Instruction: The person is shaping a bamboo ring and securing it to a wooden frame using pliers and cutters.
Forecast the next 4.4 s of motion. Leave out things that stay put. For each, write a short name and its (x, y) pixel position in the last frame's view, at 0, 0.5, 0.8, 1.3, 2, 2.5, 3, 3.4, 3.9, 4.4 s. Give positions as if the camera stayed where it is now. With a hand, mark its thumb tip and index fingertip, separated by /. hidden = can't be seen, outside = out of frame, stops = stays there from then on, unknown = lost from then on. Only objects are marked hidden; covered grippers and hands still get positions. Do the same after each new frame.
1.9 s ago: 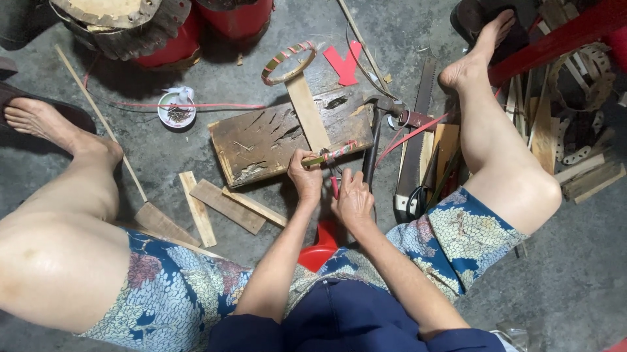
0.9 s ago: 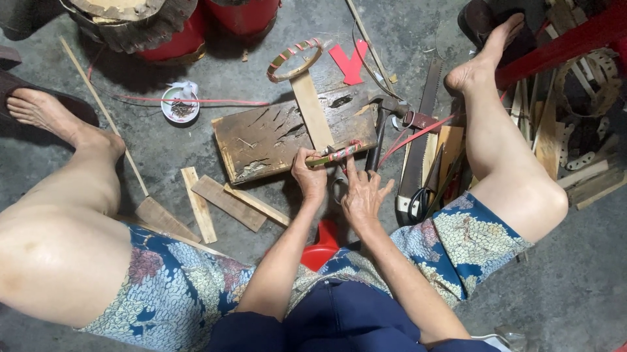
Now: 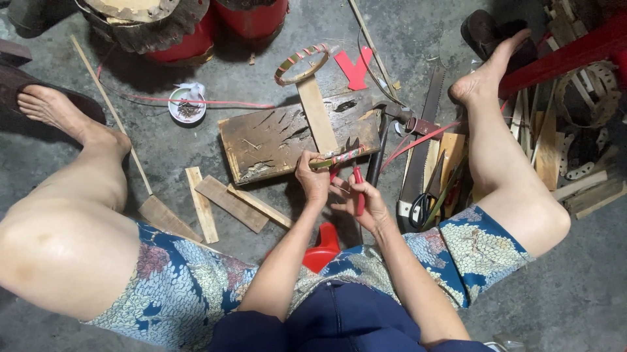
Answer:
bamboo ring wrapped with red strips: (337, 158) (336, 157) (336, 158) (334, 156) (333, 162) (335, 159) (333, 159) (337, 152) (312, 140) (343, 103)
red-handled cutting pliers: (351, 170) (343, 167) (343, 169) (343, 165) (336, 168) (350, 173) (337, 169) (377, 189) (359, 145) (374, 146)
left hand: (323, 160)/(321, 158) (321, 157)/(319, 156) (322, 156)/(320, 156) (322, 156)/(319, 155) (321, 154)/(319, 156) (321, 156)/(319, 155) (322, 157)/(319, 156) (320, 157)/(317, 157) (313, 156)/(310, 156) (334, 135)/(330, 127)
right hand: (354, 185)/(353, 185) (340, 185)/(346, 175) (338, 193)/(352, 182) (339, 186)/(352, 176) (338, 188)/(350, 178) (339, 188)/(354, 175) (345, 189)/(355, 177) (381, 209)/(392, 202) (350, 167)/(370, 152) (444, 188)/(444, 187)

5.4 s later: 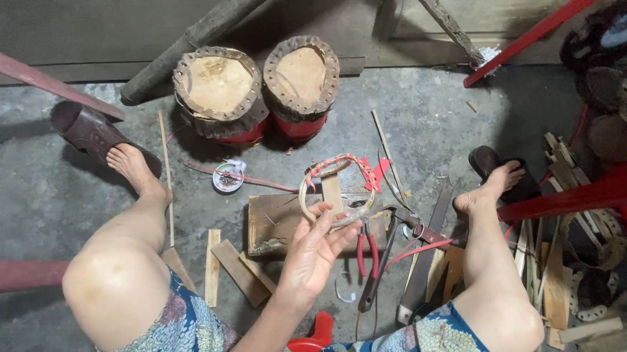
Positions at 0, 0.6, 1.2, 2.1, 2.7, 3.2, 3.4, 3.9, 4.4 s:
bamboo ring wrapped with red strips: (337, 191) (343, 188) (376, 254) (372, 243) (344, 208) (323, 187) (321, 185) (336, 198) (345, 202)
red-handled cutting pliers: (365, 242) (365, 242) (365, 242) (365, 242) (365, 242) (367, 225) (372, 225) (356, 227) (358, 226)
left hand: (326, 217)/(326, 205) (332, 215)/(330, 197) (368, 248)/(371, 234) (367, 236)/(372, 222) (344, 220)/(352, 218) (327, 204)/(336, 202) (324, 202)/(333, 200) (326, 205)/(332, 198) (327, 207)/(332, 195)
right hand: (509, 149)/(515, 181) (465, 244)/(473, 234) (386, 237)/(385, 230) (384, 233)/(380, 234) (384, 227)/(388, 219) (360, 249)/(370, 235) (357, 252)/(355, 232) (368, 256)/(375, 218) (374, 251)/(378, 216)

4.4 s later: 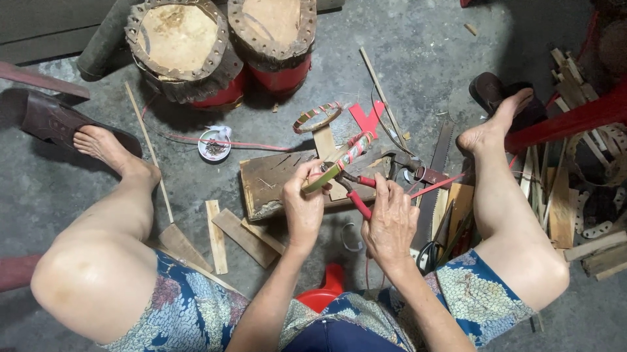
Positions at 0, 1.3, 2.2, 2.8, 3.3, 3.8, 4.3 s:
bamboo ring wrapped with red strips: (338, 163) (345, 188) (335, 176) (330, 179) (335, 168) stops
red-handled cutting pliers: (355, 187) (347, 205) (404, 197) (367, 206) (344, 196) (375, 181) (395, 177)
left hand: (319, 171)/(323, 158) (323, 184)/(331, 175) (329, 190)/(326, 192) (325, 173)/(321, 161) (323, 176)/(324, 181) (329, 179)/(334, 181) (355, 206)/(357, 203)
right hand: (374, 211)/(376, 174) (344, 234)/(347, 228) (389, 224)/(387, 216) (360, 236)/(355, 225) (350, 234)/(348, 192) (365, 199)/(359, 184) (359, 196)/(371, 177)

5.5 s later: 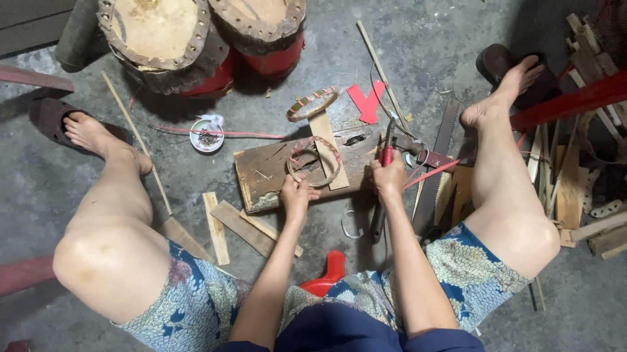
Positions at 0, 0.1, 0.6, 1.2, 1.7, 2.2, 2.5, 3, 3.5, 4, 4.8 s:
bamboo ring wrapped with red strips: (315, 162) (315, 169) (325, 173) (288, 154) (276, 149) (263, 151) (269, 156) (291, 170) (321, 167) (325, 166) (328, 164)
red-handled cutting pliers: (388, 149) (374, 155) (347, 161) (357, 152) (368, 140) (389, 135) (409, 149) (402, 179) stops
left hand: (305, 182)/(305, 177) (310, 181)/(310, 174) (316, 186)/(318, 177) (278, 170)/(277, 160) (272, 170)/(269, 166) (261, 167)/(259, 163) (265, 168)/(260, 163) (283, 172)/(279, 169) (311, 184)/(313, 180) stops
right hand: (375, 161)/(382, 151) (362, 166)/(366, 156) (334, 175)/(337, 171) (358, 165)/(364, 158) (363, 155)/(380, 143) (381, 146)/(388, 136) (393, 155)/(408, 157) (384, 140)/(404, 125) (343, 104)/(337, 75) (337, 106)/(336, 79) (348, 172)/(354, 162)

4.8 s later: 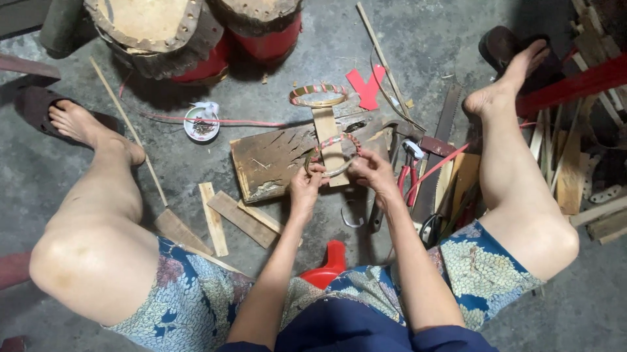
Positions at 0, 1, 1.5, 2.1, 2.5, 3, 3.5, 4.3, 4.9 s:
bamboo ring wrapped with red strips: (333, 155) (334, 174) (339, 176) (341, 175) (342, 173) (366, 159) (333, 173) (316, 182) (326, 179)
left hand: (320, 174)/(321, 168) (318, 178)/(321, 170) (293, 154)/(284, 138) (308, 100)/(300, 87) (307, 100)/(303, 88) (290, 130)/(281, 112) (327, 174)/(320, 161) (308, 180)/(305, 170) (316, 179)/(312, 170)
right hand: (354, 164)/(360, 153) (349, 171)/(348, 165) (352, 170)/(351, 163) (355, 165)/(353, 162) (357, 163)/(355, 159) (381, 152)/(380, 151) (355, 165)/(351, 161) (368, 173)/(370, 172) (373, 169)/(374, 165)

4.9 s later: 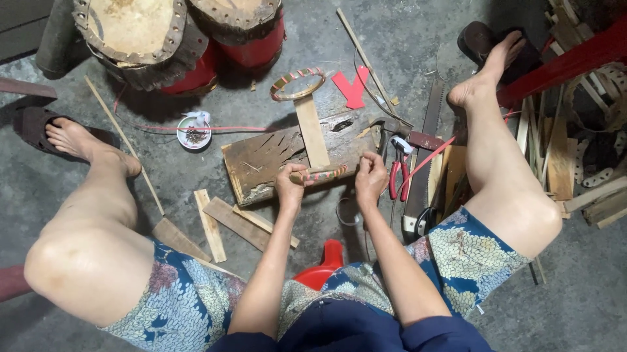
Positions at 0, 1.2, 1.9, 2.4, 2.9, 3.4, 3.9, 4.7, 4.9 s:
right hand: (363, 160)/(363, 156) (334, 175)/(335, 172) (325, 172)/(327, 177) (326, 173)/(324, 171) (327, 174)/(327, 173) (324, 174)/(322, 171) (325, 174)/(323, 176) (327, 177)/(327, 183) (326, 173)/(327, 181)

